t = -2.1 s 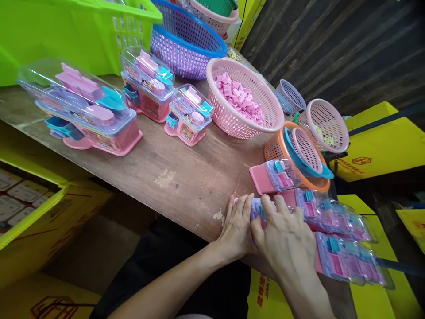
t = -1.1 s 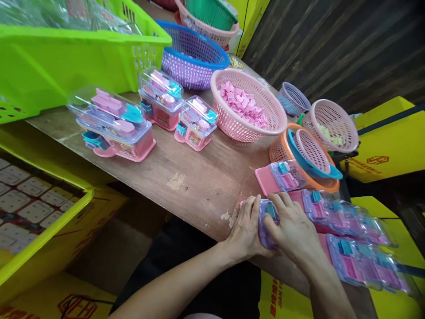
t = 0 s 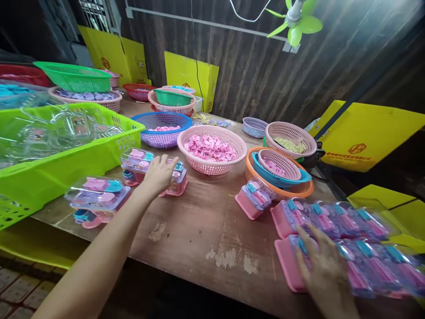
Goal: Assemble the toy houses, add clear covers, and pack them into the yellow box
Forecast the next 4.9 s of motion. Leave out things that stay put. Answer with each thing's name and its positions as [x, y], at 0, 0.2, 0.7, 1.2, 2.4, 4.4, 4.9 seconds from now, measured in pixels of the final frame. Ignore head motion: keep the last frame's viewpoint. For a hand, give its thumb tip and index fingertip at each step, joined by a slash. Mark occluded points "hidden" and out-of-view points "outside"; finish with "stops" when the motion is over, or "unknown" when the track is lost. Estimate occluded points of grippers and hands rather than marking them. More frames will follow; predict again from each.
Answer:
pink toy house with clear cover: [174, 177] [191, 200] [232, 240] [252, 250] [248, 247] [234, 196] [234, 196]
pink toy house with clear cover: [98, 200] [98, 200] [98, 200] [98, 200] [98, 200] [158, 213] [227, 235]
left hand: [175, 175]/[179, 159] [198, 199]/[188, 179] [239, 267]/[218, 213] [270, 290]/[232, 228] [261, 270]/[238, 225] [149, 207]/[143, 200] [231, 270]/[207, 212]
right hand: [295, 248]/[293, 226] [239, 235]/[242, 210] [235, 238]/[234, 213] [244, 238]/[242, 218] [242, 243]/[238, 225] [192, 238]/[197, 211] [228, 232]/[234, 214]

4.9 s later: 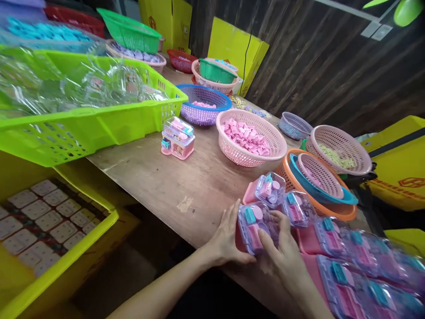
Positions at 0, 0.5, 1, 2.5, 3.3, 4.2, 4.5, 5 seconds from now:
pink toy house with clear cover: [254, 229] [272, 250] [270, 249] [262, 244] [294, 255] [303, 262] [303, 262] hidden
pink toy house with clear cover: [178, 138] [178, 138] [178, 138] [178, 138] [178, 138] [237, 236] [255, 241] [251, 240]
left hand: [255, 264]/[238, 200] [282, 291]/[255, 221] [283, 287]/[258, 219] [278, 276]/[260, 222] [222, 174]/[216, 145] [234, 270]/[232, 199] [267, 288]/[238, 213] [267, 278]/[238, 213]
right hand: [263, 229]/[269, 212] [268, 236]/[268, 217] [267, 238]/[267, 221] [265, 240]/[263, 229] [291, 248]/[292, 227] [250, 215]/[246, 199] [260, 222]/[256, 207] [251, 225]/[253, 212]

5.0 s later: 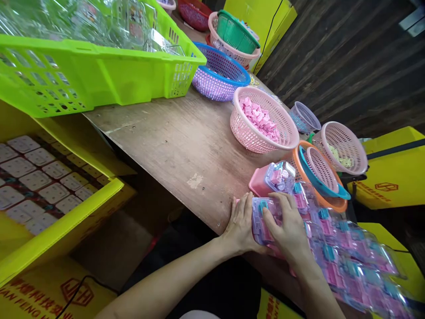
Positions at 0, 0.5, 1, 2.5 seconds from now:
left hand: [271, 252]/[250, 195] [271, 251]/[253, 195] [266, 237]/[256, 195] [274, 253]/[259, 196]
right hand: [266, 208]/[268, 195] [264, 215]/[263, 198] [262, 215]/[260, 198] [268, 206]/[264, 195]

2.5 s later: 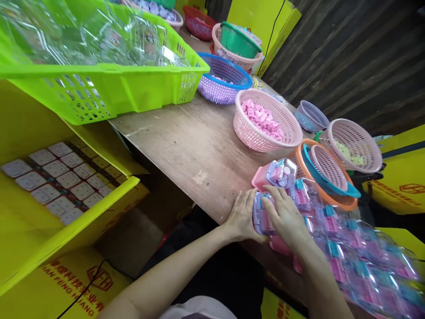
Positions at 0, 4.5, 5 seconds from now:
pink toy house with clear cover: [276, 175] [344, 298] [340, 298]
pink toy house with clear cover: [264, 213] hidden [373, 308]
right hand: [266, 198]/[263, 188] [366, 305]/[359, 305] [357, 302]/[354, 302]

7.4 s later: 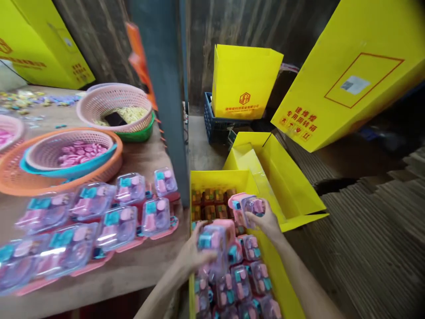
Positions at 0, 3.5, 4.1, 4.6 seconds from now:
pink toy house with clear cover: [17, 264] [206, 251] [202, 221] [200, 211]
pink toy house with clear cover: [45, 213] [243, 202] [214, 209] [213, 211]
left hand: [215, 243]/[206, 222] [208, 253]/[203, 221] unknown
right hand: [248, 214]/[257, 201] [247, 215]/[250, 190] [212, 207]/[220, 204] [211, 206]/[215, 210]

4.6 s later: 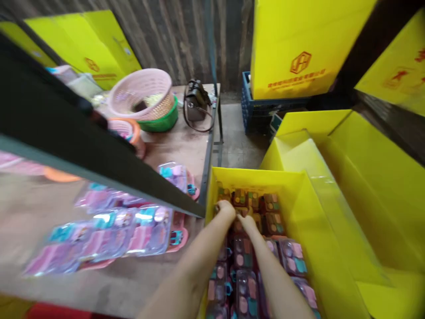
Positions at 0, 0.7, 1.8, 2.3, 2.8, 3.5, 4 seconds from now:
pink toy house with clear cover: [61, 247] [63, 261] hidden [272, 212] [264, 219] stops
pink toy house with clear cover: [96, 198] [87, 208] outside [302, 206] [283, 214] [283, 216] [284, 217]
left hand: [237, 213]/[237, 208] [42, 252]/[58, 224] unknown
right hand: [238, 213]/[244, 218] [70, 199]/[35, 198] unknown

